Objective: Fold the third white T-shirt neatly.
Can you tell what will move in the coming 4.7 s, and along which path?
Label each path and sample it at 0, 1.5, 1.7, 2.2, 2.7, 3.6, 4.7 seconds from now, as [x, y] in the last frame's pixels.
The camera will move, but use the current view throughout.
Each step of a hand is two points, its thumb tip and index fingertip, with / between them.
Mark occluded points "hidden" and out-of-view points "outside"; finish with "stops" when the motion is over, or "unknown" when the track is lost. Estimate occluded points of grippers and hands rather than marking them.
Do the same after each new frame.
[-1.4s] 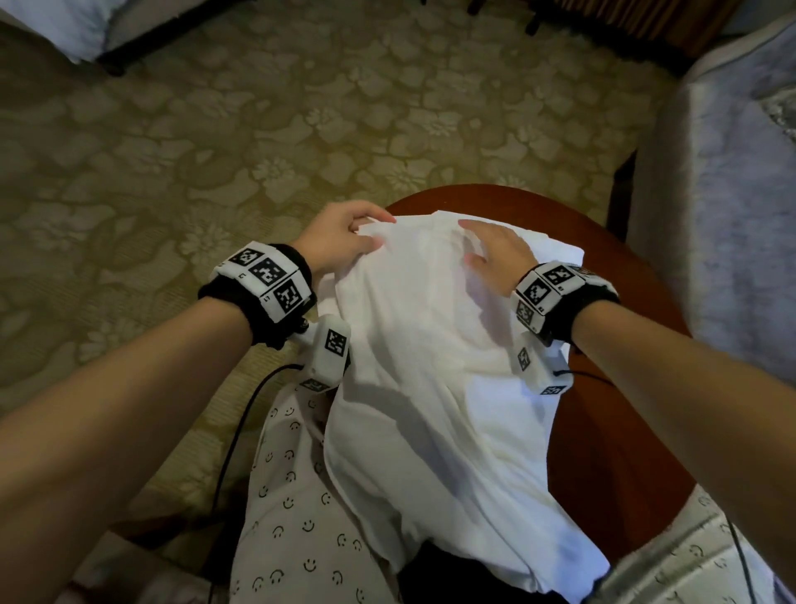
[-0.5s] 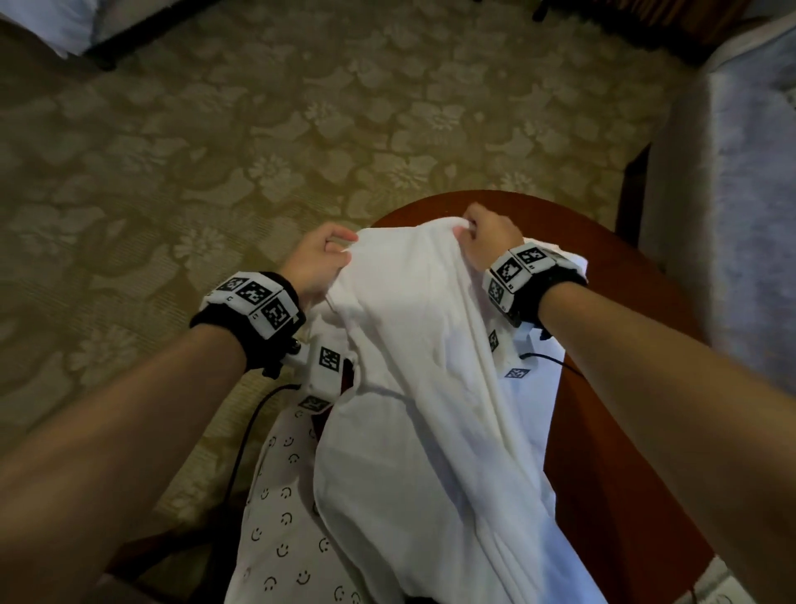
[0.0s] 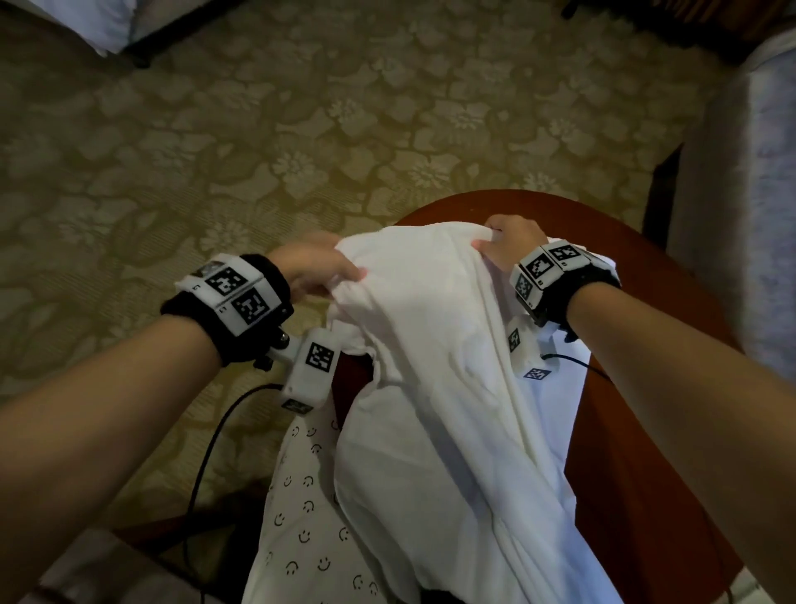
white T-shirt: [448, 392] [474, 383] [516, 378] [560, 390] [563, 387] [585, 431] [588, 492]
left hand: [366, 277]/[367, 264] [465, 303]/[472, 259] [509, 309]/[514, 263] [462, 253]/[441, 229] [488, 195]/[487, 195] [544, 410]/[540, 409] [510, 505]/[519, 484]
right hand: [474, 236]/[484, 222] [549, 338]/[561, 269] [602, 335]/[604, 268] [595, 293]/[596, 270] [557, 309]/[561, 270] [596, 415]/[643, 438] [571, 518]/[624, 592]

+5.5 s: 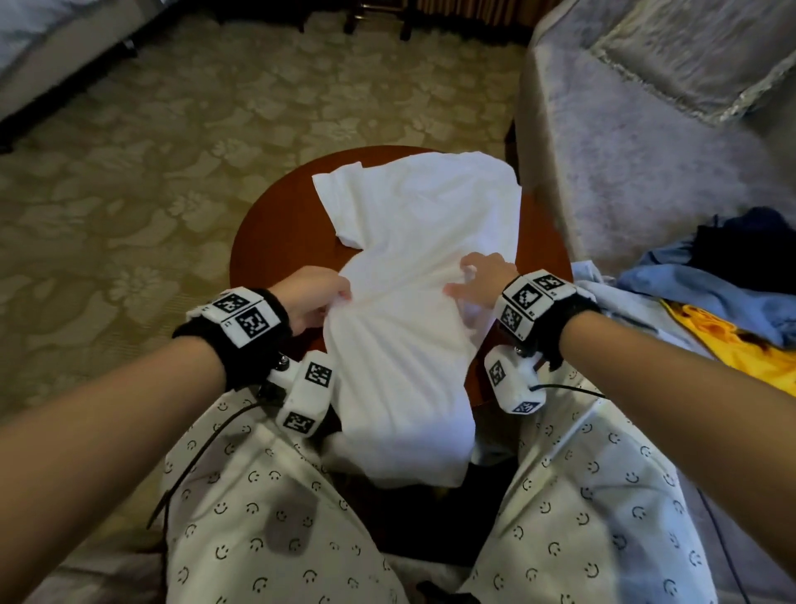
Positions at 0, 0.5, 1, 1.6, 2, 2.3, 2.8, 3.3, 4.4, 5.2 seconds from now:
white T-shirt: [410, 299] [422, 298] [421, 291] [435, 303] [436, 308] [438, 300] [454, 309] [450, 312] [436, 295] [437, 308]
left hand: [349, 301]/[352, 296] [370, 302]/[368, 304] [368, 259]/[365, 271] [395, 306]/[395, 292] [396, 332]/[404, 297] [397, 330]/[397, 321] [364, 368]/[353, 360] [394, 359]/[384, 359] [397, 267]/[396, 242] [360, 232]/[331, 208]
right hand: [449, 289]/[463, 269] [479, 282]/[486, 277] [460, 286]/[466, 302] [471, 260]/[499, 268] [488, 285]/[492, 293] [479, 287]/[485, 313] [524, 315]/[526, 313] [514, 315]/[516, 320] [451, 271]/[459, 236] [430, 261]/[441, 215]

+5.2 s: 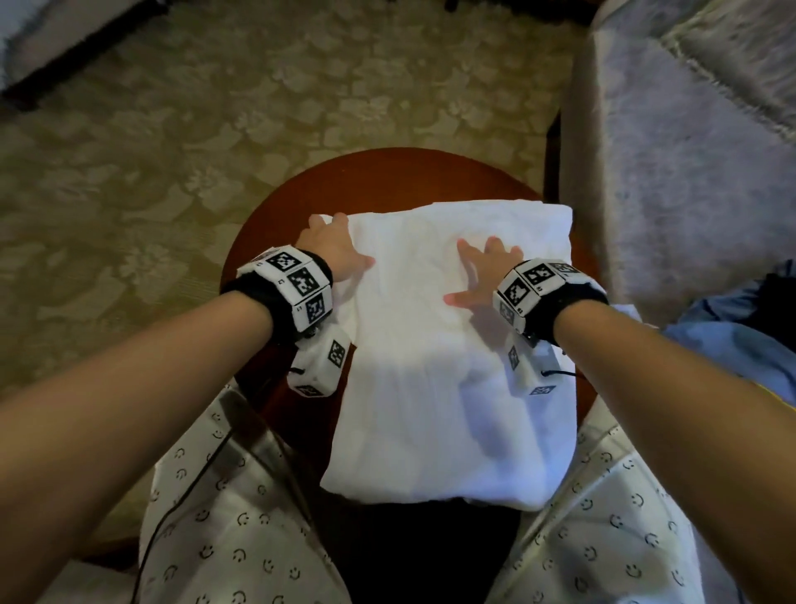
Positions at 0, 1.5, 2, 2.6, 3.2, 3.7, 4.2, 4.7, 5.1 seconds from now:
white T-shirt: [448, 349] [441, 346] [447, 347] [462, 351] [458, 349] [453, 343] [431, 327] [432, 322] [431, 311]
left hand: [369, 255]/[340, 222] [298, 213]/[296, 214] [337, 249]/[332, 253] [460, 209]/[430, 214] [428, 282]/[426, 242] [408, 290]/[416, 247] [397, 228]/[396, 204] [391, 186]/[373, 157] [387, 178]/[381, 170]
right hand: [446, 296]/[465, 239] [441, 297]/[461, 237] [435, 299]/[459, 241] [438, 300]/[464, 251] [468, 257]/[472, 260] [460, 309]/[479, 255] [450, 229]/[471, 214] [496, 165]/[515, 192] [507, 159]/[501, 157]

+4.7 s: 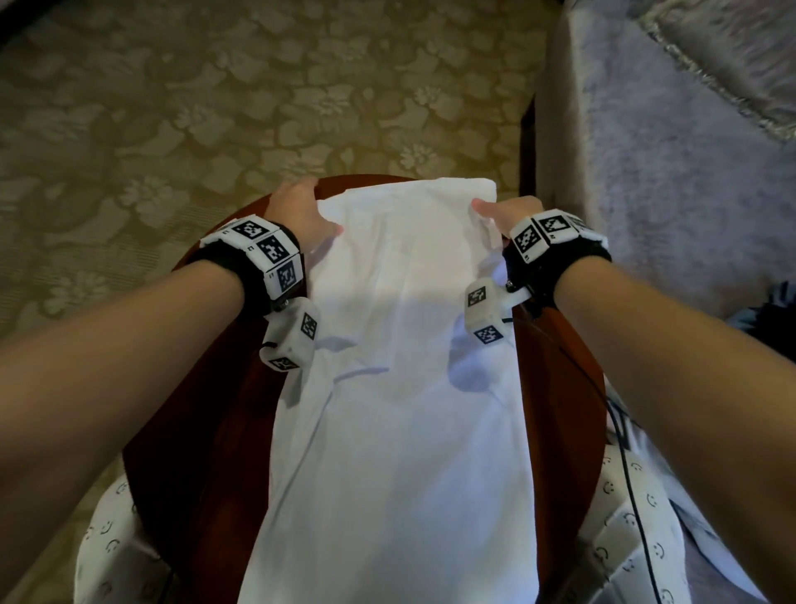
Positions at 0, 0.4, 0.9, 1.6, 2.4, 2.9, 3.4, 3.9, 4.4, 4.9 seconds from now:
white T-shirt: [400, 386] [398, 375] [401, 422] [405, 504] [395, 455] [397, 407] [399, 392] [401, 454] [404, 485] [401, 471]
left hand: [343, 225]/[319, 189] [337, 218]/[330, 207] [299, 262]/[296, 247] [347, 415]/[310, 423] [323, 333]/[319, 314] [336, 232]/[329, 214] [332, 212]/[328, 193] [311, 275]/[315, 259] [301, 402]/[324, 380] [363, 391]/[364, 324]
right hand: [467, 198]/[490, 229] [479, 192]/[473, 187] [506, 264]/[499, 233] [522, 349]/[507, 368] [448, 353]/[447, 297] [446, 265]/[453, 225] [438, 247]/[464, 210] [481, 300]/[497, 283] [517, 391]/[496, 397] [457, 389]/[453, 341]

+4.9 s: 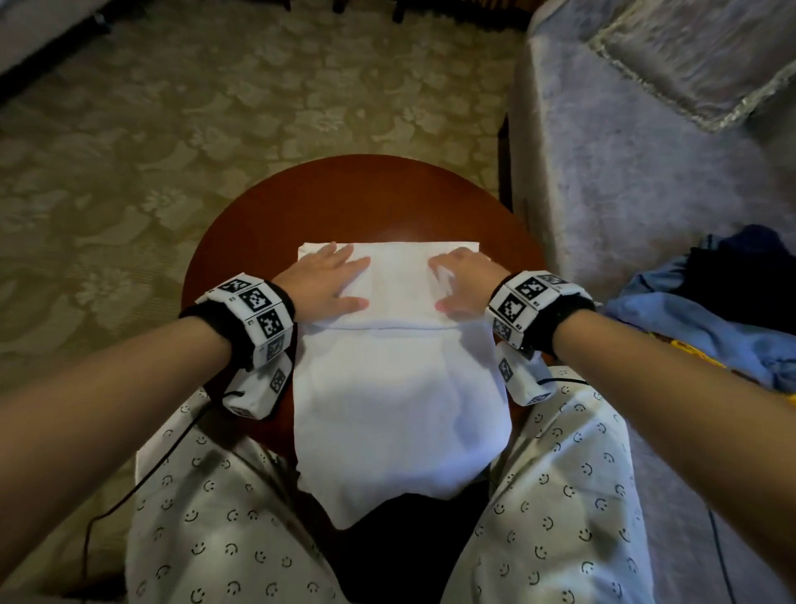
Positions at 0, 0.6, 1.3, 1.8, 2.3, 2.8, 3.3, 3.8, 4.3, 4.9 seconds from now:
white T-shirt: [398, 367] [407, 337] [405, 318] [393, 288] [395, 304] [394, 306] [398, 269] [420, 311] [407, 323] [406, 322]
left hand: [366, 298]/[365, 255] [371, 245]/[371, 206] [354, 202]/[345, 186] [324, 207]/[323, 185] [347, 269]/[328, 269] [346, 236]/[349, 210] [343, 224]/[345, 206] [371, 341]/[372, 334] [390, 293]/[373, 259] [395, 310]/[380, 271]
right hand: [439, 300]/[435, 268] [431, 249]/[431, 218] [442, 189]/[454, 170] [458, 199]/[466, 184] [431, 271]/[458, 274] [439, 235]/[435, 211] [467, 211]/[463, 201] [496, 318]/[497, 323] [425, 293]/[427, 254] [415, 309]/[421, 268]

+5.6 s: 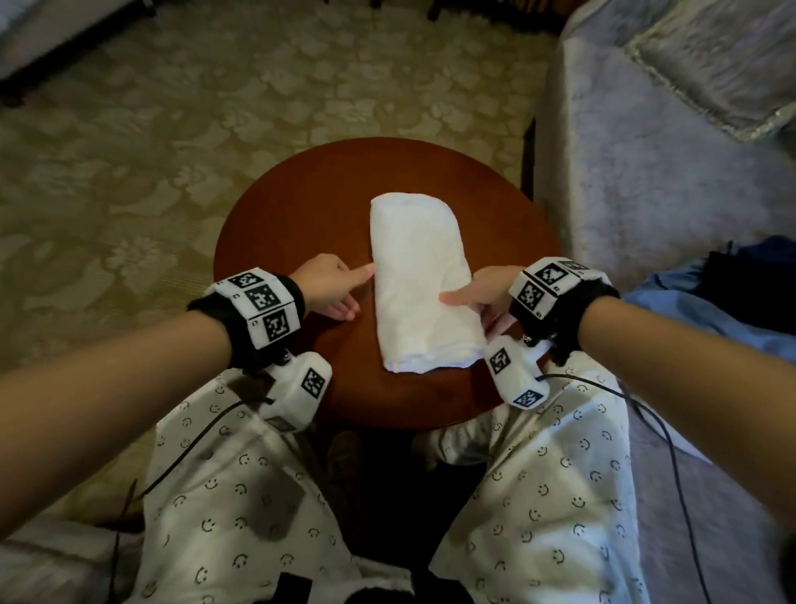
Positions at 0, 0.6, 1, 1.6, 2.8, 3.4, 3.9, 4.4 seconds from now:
white T-shirt: [423, 283] [410, 266] [330, 237] outside outside outside outside hidden
left hand: [375, 263]/[356, 283] [392, 243]/[391, 229] [312, 198]/[332, 202] outside outside outside outside [412, 181]/[385, 160]
right hand: [437, 297]/[458, 313] [428, 250]/[426, 231] [352, 215]/[340, 192] outside outside outside outside [431, 180]/[427, 182]

